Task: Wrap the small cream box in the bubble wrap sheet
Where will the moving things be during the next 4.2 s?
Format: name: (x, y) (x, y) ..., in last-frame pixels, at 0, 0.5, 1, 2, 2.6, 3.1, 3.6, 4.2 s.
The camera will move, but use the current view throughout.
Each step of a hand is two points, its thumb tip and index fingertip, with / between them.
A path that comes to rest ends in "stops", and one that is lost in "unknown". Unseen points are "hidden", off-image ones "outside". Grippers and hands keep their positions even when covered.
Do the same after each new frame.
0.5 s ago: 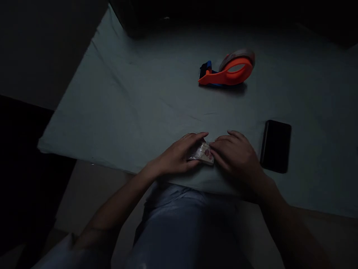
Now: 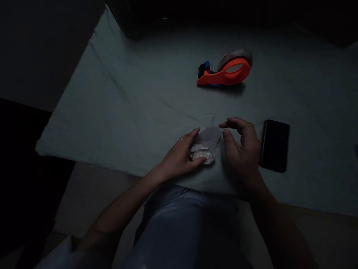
small cream box with red logo: (201, 155) (201, 150) (201, 146) (201, 146) (201, 146) (235, 148) (247, 155) (203, 149)
clear bubble wrap sheet: (206, 146) (206, 133) (202, 137) (202, 132) (199, 145) (197, 145) (202, 146) (203, 145)
left hand: (204, 159)/(201, 128) (202, 158)/(204, 151) (177, 149)/(192, 133) (183, 144)/(183, 144) (206, 185)/(212, 178) (204, 186)/(213, 179) (207, 187)/(215, 180) (210, 185)/(217, 179)
right hand: (228, 132)/(227, 123) (208, 155)/(210, 154) (226, 153)/(234, 134) (224, 162)/(223, 162) (220, 164)/(214, 159) (234, 159)/(241, 153) (247, 163)/(252, 161) (206, 156)/(205, 153)

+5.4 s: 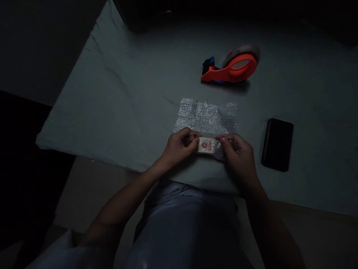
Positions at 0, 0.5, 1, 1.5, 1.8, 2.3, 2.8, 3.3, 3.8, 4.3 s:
small cream box with red logo: (206, 146) (206, 147) (204, 148) (204, 150) (205, 151) (203, 152) (202, 151) (205, 151) stops
clear bubble wrap sheet: (206, 129) (207, 129) (204, 131) (206, 132) (204, 134) (203, 134) (206, 134) (216, 135) stops
left hand: (198, 139)/(192, 144) (198, 141)/(193, 144) (179, 140)/(172, 146) (185, 142)/(181, 137) (185, 148)/(179, 153) (186, 146)/(181, 147) (186, 144)/(180, 146) (197, 142)/(204, 125) (184, 133)/(193, 129) (199, 135)/(205, 125)
right hand: (222, 139)/(219, 142) (212, 155)/(208, 151) (206, 156)/(200, 152) (206, 158)/(201, 152) (207, 159)/(202, 154) (205, 160)/(201, 155) (203, 159)/(198, 152) (207, 159)/(202, 155) (205, 163)/(199, 155) (205, 163)/(200, 155)

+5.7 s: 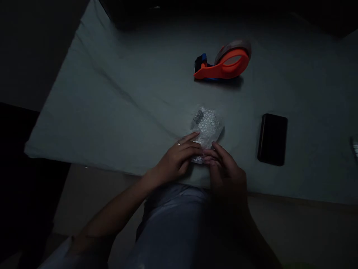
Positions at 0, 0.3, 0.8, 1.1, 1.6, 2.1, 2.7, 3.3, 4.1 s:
small cream box with red logo: hidden hidden hidden hidden hidden (197, 137) (199, 138) (205, 150) (201, 161)
clear bubble wrap sheet: (206, 134) (202, 133) (202, 133) (203, 134) (200, 133) (196, 124) (200, 128) (205, 147) (201, 156)
left hand: (191, 155)/(205, 156) (191, 155)/(199, 156) (212, 127)/(208, 129) (201, 128)/(200, 128) (200, 129)/(204, 127) (191, 120)/(186, 113) (199, 118)/(194, 119) (209, 159)/(210, 139) (207, 154)/(206, 144)
right hand: (211, 161)/(211, 141) (205, 159)/(196, 148) (203, 160)/(196, 152) (202, 160)/(195, 151) (206, 161)/(197, 154) (202, 132)/(197, 130) (201, 145)/(197, 129) (221, 145)/(224, 125) (209, 163)/(206, 163)

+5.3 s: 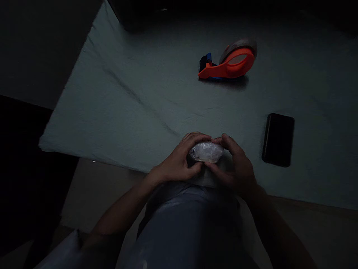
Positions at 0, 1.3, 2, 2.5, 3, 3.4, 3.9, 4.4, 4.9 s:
small cream box with red logo: (206, 153) (206, 168) (210, 151) (206, 145) stops
clear bubble wrap sheet: (206, 152) (204, 164) (211, 147) (208, 131) (207, 133) (208, 135) (208, 137) (209, 129) (208, 130)
left hand: (202, 163)/(214, 140) (209, 166)/(210, 159) (201, 157)/(210, 132) (203, 149)/(205, 138) (186, 144)/(189, 130) (183, 143)/(197, 126) (187, 133)/(190, 124) (189, 119)/(188, 110) (188, 129)/(191, 138)
right hand: (206, 163)/(222, 134) (219, 160)/(214, 163) (237, 137)/(236, 131) (210, 144)/(214, 138) (225, 147)/(233, 133) (228, 148)/(222, 130) (227, 134)/(224, 126) (226, 127)/(229, 115) (235, 145)/(229, 152)

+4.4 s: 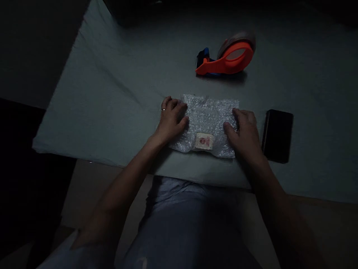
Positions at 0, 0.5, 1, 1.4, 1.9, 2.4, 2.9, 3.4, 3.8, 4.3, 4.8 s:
small cream box with red logo: (204, 141) (204, 141) (204, 141) (204, 142) (250, 145) (231, 139) (202, 141) stops
clear bubble wrap sheet: (207, 126) (206, 127) (203, 138) (202, 138) (198, 136) (201, 138) (201, 136) (205, 126) (206, 123) (206, 122) (202, 122)
left hand: (187, 117)/(186, 108) (186, 127)/(189, 136) (193, 172)/(198, 166) (206, 189)/(218, 177) (202, 184)/(212, 175) (205, 185)/(214, 176) (206, 183)/(216, 175) (195, 155)/(196, 153) (199, 136)/(198, 136) (201, 131)/(196, 135) (180, 132)/(173, 135)
right hand: (225, 124)/(228, 112) (234, 142)/(228, 149) (221, 172)/(221, 172) (210, 153)/(207, 146) (252, 156)/(257, 151) (234, 151)/(236, 148) (213, 151)/(215, 146) (224, 156)/(220, 156) (223, 139)/(221, 144) (207, 150)/(199, 141) (207, 150)/(199, 141)

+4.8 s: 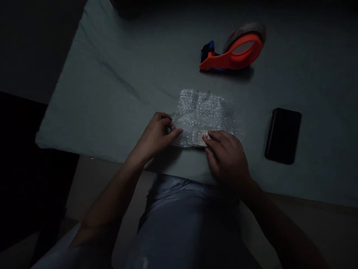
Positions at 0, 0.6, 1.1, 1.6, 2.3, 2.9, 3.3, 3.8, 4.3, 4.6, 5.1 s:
clear bubble wrap sheet: (206, 120) (211, 120) (219, 122) (221, 121) (215, 125) (207, 119) (207, 120) (206, 120) (207, 121) (207, 123) (211, 118)
left hand: (182, 130)/(175, 132) (182, 134)/(178, 133) (205, 127)/(207, 123) (207, 143)/(209, 141) (209, 147)/(212, 144) (202, 150)/(213, 138) (203, 154)/(212, 151) (206, 152)/(208, 151) (205, 150)/(208, 148) (199, 150)/(207, 145) (208, 125)/(222, 117)
right hand: (209, 149)/(202, 140) (208, 150)/(203, 140) (206, 153)/(203, 140) (211, 151)/(206, 140) (222, 142)/(233, 126) (212, 151)/(208, 129) (213, 147)/(209, 126) (215, 155)/(208, 139) (214, 152)/(211, 131) (209, 157)/(203, 145) (210, 154)/(204, 145)

